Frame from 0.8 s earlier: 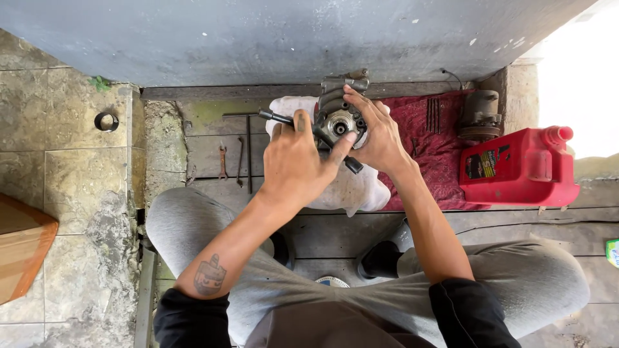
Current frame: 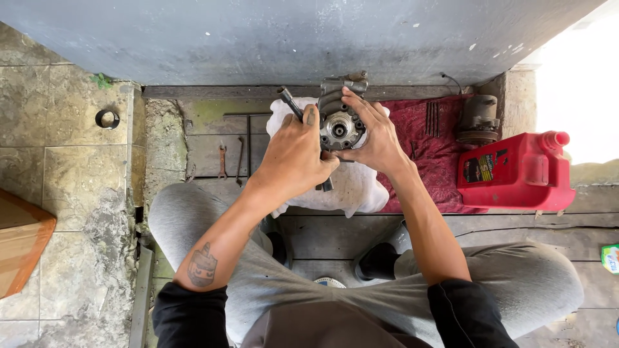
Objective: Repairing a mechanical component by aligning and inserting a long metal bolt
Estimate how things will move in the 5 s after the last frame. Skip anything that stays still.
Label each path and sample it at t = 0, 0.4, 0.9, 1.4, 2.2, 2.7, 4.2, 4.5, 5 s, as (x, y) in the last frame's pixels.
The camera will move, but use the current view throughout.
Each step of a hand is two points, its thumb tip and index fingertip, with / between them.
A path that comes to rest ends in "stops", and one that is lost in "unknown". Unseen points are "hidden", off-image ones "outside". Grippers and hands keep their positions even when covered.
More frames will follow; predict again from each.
black T-handle socket wrench: (306, 135) (308, 132) (318, 133) (317, 134) (274, 106) (292, 112) (321, 134) (319, 126) (313, 123)
left hand: (328, 155)/(315, 119) (318, 153)/(317, 118) (332, 153)/(328, 130) (313, 143)/(322, 120) (291, 102)/(270, 105) (307, 117)/(308, 109) (328, 121)/(318, 123) (338, 115)/(315, 109) (325, 121)/(316, 114)

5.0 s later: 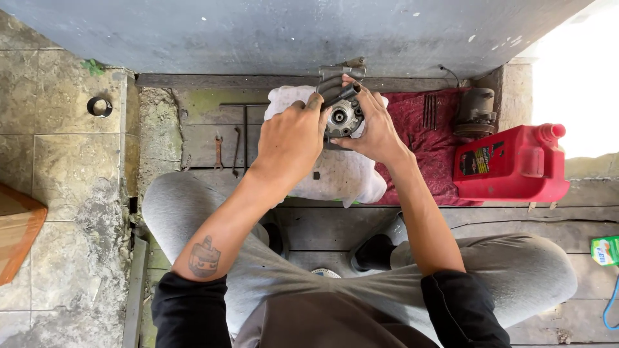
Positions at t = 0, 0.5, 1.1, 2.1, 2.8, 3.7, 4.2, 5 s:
black T-handle socket wrench: (314, 113) (315, 116) (311, 111) (320, 124) (325, 136) (277, 110) (288, 131) (295, 151)
left hand: (326, 111)/(317, 105) (325, 112)/(316, 107) (318, 107)/(305, 104) (317, 115)/(322, 115) (319, 118)/(316, 124) (280, 97)/(268, 100) (294, 130)/(294, 115) (306, 118)/(322, 68)
right hand: (334, 142)/(341, 84) (334, 148)/(343, 88) (331, 148)/(340, 88) (332, 146)/(340, 87) (336, 145)/(342, 88) (339, 146)/(346, 83) (337, 142)/(348, 84) (341, 142)/(357, 84)

